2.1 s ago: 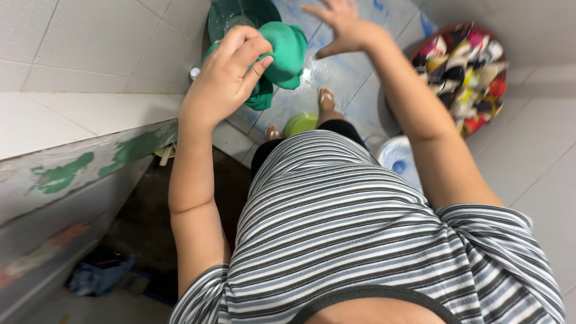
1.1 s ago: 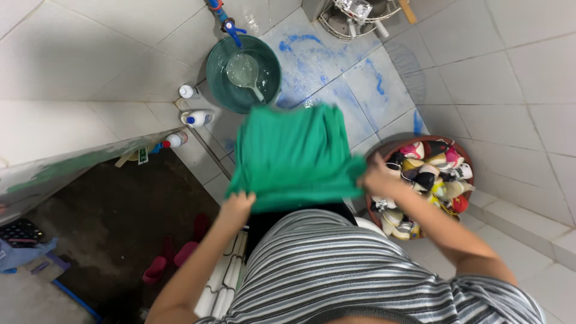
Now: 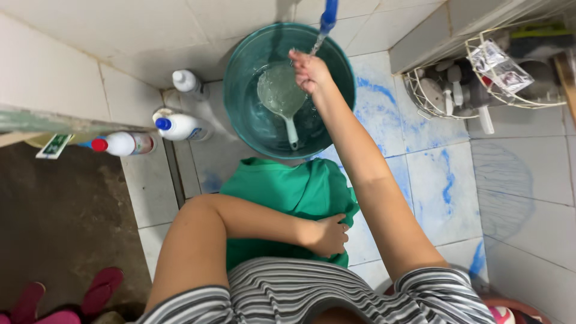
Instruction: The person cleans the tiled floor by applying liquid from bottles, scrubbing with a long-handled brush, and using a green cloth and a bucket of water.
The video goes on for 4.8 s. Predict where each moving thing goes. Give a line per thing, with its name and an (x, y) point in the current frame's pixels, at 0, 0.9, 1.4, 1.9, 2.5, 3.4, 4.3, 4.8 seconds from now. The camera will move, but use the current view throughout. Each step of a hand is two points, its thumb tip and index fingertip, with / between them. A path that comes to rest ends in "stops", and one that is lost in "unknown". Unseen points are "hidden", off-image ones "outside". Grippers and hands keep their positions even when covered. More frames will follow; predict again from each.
green cloth: (288, 200) (303, 209) stops
left hand: (326, 257)/(333, 249) (351, 243)/(361, 233) (325, 67)/(328, 64) (357, 59)/(342, 49) (356, 62)/(344, 52) (330, 28)/(326, 32) unknown
right hand: (294, 53)/(294, 56) (316, 46)/(322, 54) (338, 53)/(336, 58) (345, 61)/(335, 56) (342, 62)/(335, 59) (351, 103)/(356, 92) (349, 309)/(346, 309) outside

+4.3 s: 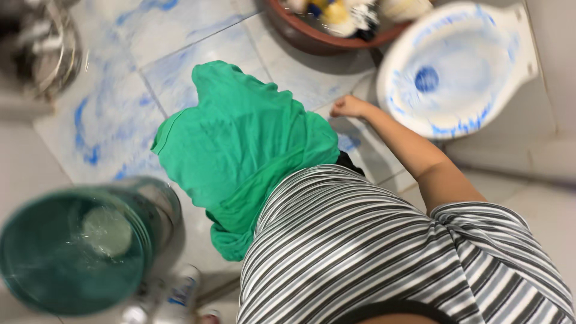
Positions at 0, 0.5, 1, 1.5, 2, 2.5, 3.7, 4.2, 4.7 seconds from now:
green cloth: (241, 144) (241, 144) (241, 144) (241, 144) (281, 138) (286, 141) (251, 148) stops
long-handled grey scrub brush: (513, 171) (513, 171) (513, 171) (510, 158) (393, 89) (284, 24) (276, 68) (198, 60) (253, 71)
right hand: (332, 112)/(335, 112) (450, 116)/(454, 109) (445, 47)/(450, 37) (402, 43)/(401, 32) (387, 25)/(385, 11) (314, 24)/(302, 16) (293, 37)/(288, 34) (252, 60)/(248, 64) (323, 59)/(318, 62)

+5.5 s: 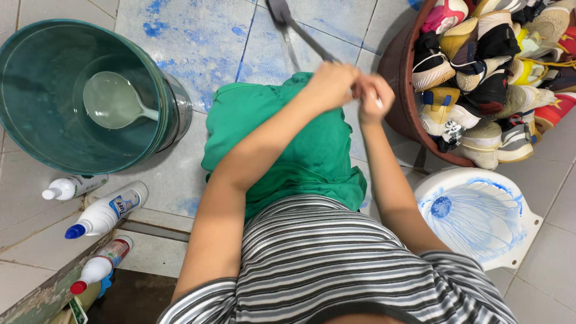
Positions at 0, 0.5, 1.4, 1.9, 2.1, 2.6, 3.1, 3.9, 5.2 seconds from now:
long-handled grey scrub brush: (320, 50) (362, 97) (365, 116) (300, 18) (321, 45) (335, 78) (337, 88) (286, 21) (307, 66)
left hand: (353, 94)/(354, 84) (346, 125)/(346, 125) (348, 125)/(348, 124) (320, 56)/(330, 43) (344, 77)/(354, 48) (355, 91)/(360, 86) (354, 120)/(352, 113) (451, 318)/(480, 307) (360, 106)/(376, 83)
right hand: (368, 86)/(361, 84) (416, 142)/(410, 138) (421, 167)/(413, 162) (350, 33)/(344, 35) (372, 52)/(363, 53) (371, 77)/(362, 76) (382, 112)/(374, 110) (325, 47)/(317, 51) (353, 102)/(352, 103)

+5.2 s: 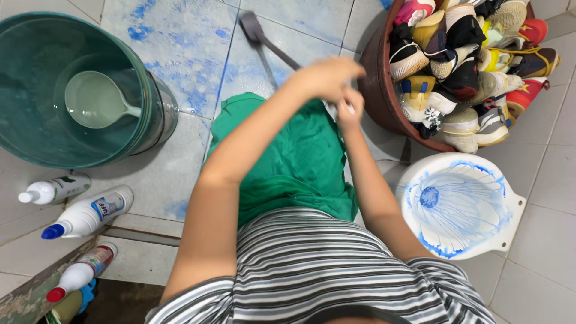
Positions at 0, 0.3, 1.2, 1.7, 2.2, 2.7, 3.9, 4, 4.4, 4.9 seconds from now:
long-handled grey scrub brush: (292, 63) (319, 99) (331, 97) (278, 31) (321, 95) (305, 54) (361, 108) (362, 107) (341, 42) (372, 113)
left hand: (344, 98)/(358, 76) (352, 139)/(374, 131) (366, 129)/(366, 116) (314, 53)/(315, 51) (352, 120)/(349, 105) (340, 80)/(330, 71) (383, 140)/(377, 126) (384, 139)/(380, 124) (354, 84)/(358, 52) (387, 144)/(392, 128)
right hand: (337, 97)/(337, 97) (370, 134)/(363, 134) (385, 119)/(375, 116) (328, 36)/(320, 41) (376, 113)/(366, 113) (354, 69)/(346, 73) (408, 137)/(398, 137) (412, 136)/(402, 136) (379, 61)/(370, 62) (420, 145)/(412, 142)

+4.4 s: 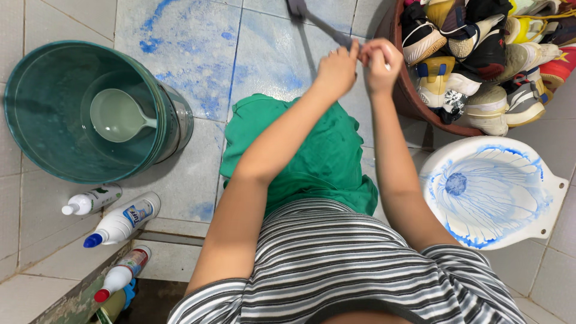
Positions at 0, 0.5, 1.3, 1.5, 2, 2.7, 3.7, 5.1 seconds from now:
long-handled grey scrub brush: (333, 34) (372, 106) (362, 72) (370, 112) (324, 32) (355, 98) (364, 113) (344, 60)
left hand: (353, 76)/(354, 41) (391, 136)/(396, 120) (365, 95)/(379, 89) (377, 128)/(391, 124) (339, 70)/(344, 51) (377, 124)/(385, 113) (385, 135)/(395, 124) (357, 93)/(363, 82)
right hand: (374, 50)/(365, 52) (425, 136)/(416, 133) (403, 100)/(394, 98) (420, 145)/(411, 145) (356, 61)/(350, 63) (405, 122)/(395, 120) (416, 136)/(407, 135) (375, 93)/(367, 92)

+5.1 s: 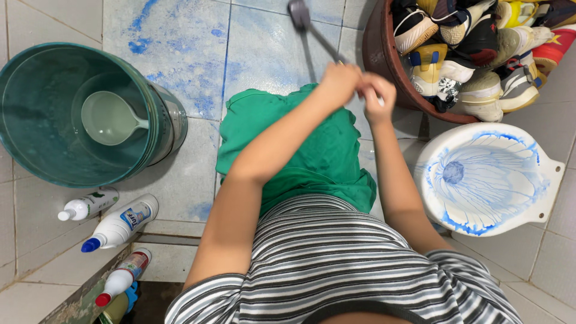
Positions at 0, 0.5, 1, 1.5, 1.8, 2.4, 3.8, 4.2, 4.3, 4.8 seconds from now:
long-handled grey scrub brush: (335, 54) (352, 84) (352, 68) (360, 61) (368, 116) (370, 52) (358, 101) (343, 49) (340, 31) (354, 86)
left hand: (349, 87)/(355, 76) (363, 132)/(372, 120) (358, 119)/(370, 102) (361, 110)/(371, 92) (362, 131)/(374, 121) (356, 114)/(358, 94) (351, 115)/(351, 112) stops
right hand: (367, 87)/(359, 85) (389, 131)/(381, 125) (383, 114)/(376, 111) (397, 94)/(388, 94) (400, 165)/(393, 164) (383, 76)/(378, 75) (393, 149)/(388, 148) (370, 87)/(364, 85) (361, 67)/(356, 68) (389, 132)/(383, 128)

